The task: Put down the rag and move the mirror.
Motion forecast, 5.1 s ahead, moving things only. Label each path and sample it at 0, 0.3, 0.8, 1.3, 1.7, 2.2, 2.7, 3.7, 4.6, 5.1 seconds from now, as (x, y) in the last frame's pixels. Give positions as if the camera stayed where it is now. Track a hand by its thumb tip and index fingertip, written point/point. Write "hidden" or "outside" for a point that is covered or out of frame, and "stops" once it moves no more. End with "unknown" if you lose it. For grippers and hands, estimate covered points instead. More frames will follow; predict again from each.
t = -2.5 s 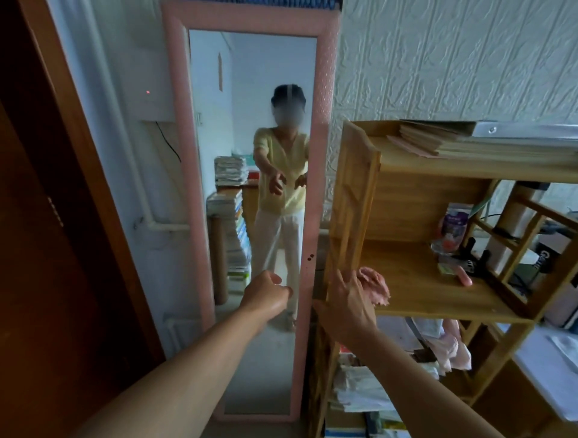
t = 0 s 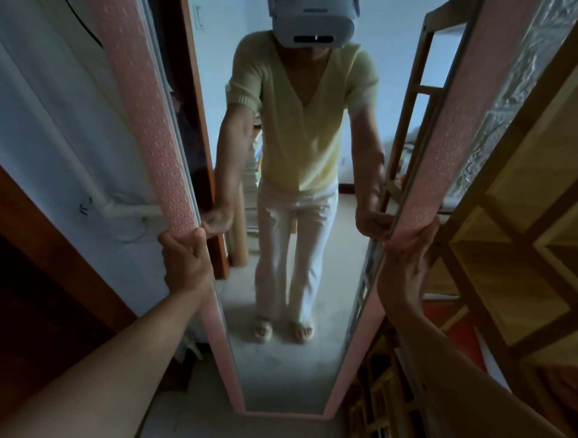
pink-framed full-length mirror: (294, 230) (294, 240) (294, 249) (289, 255) (280, 256) (234, 217) (205, 341) hidden hidden hidden
left hand: (194, 228)/(175, 237) (195, 231)/(182, 237) (195, 238)/(184, 233) (189, 248)/(183, 239) (152, 241)/(158, 242) outside unknown
right hand: (397, 236)/(419, 210) (397, 250)/(440, 230) (396, 249)/(419, 247) (397, 259)/(413, 258) (409, 261)/(424, 268) (490, 209)/(503, 226) unknown

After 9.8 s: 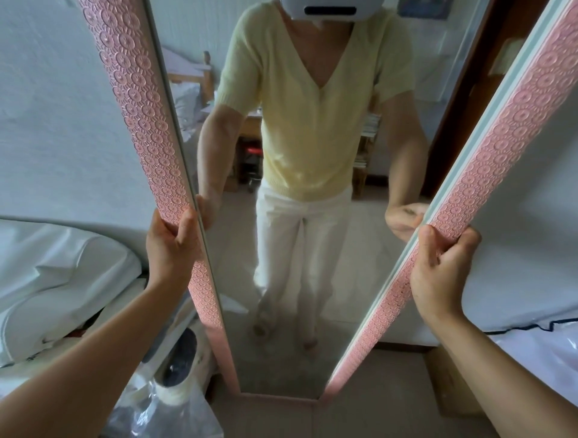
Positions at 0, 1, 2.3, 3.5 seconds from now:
pink-framed full-length mirror: (310, 221) (303, 232) (304, 233) (305, 239)
left hand: (191, 204)/(186, 215) (187, 228)/(189, 228) (183, 223)/(171, 229) (190, 232)/(176, 246)
right hand: (421, 227)/(440, 226) (426, 247)/(446, 246) (416, 249)/(446, 240) (410, 265)/(454, 244)

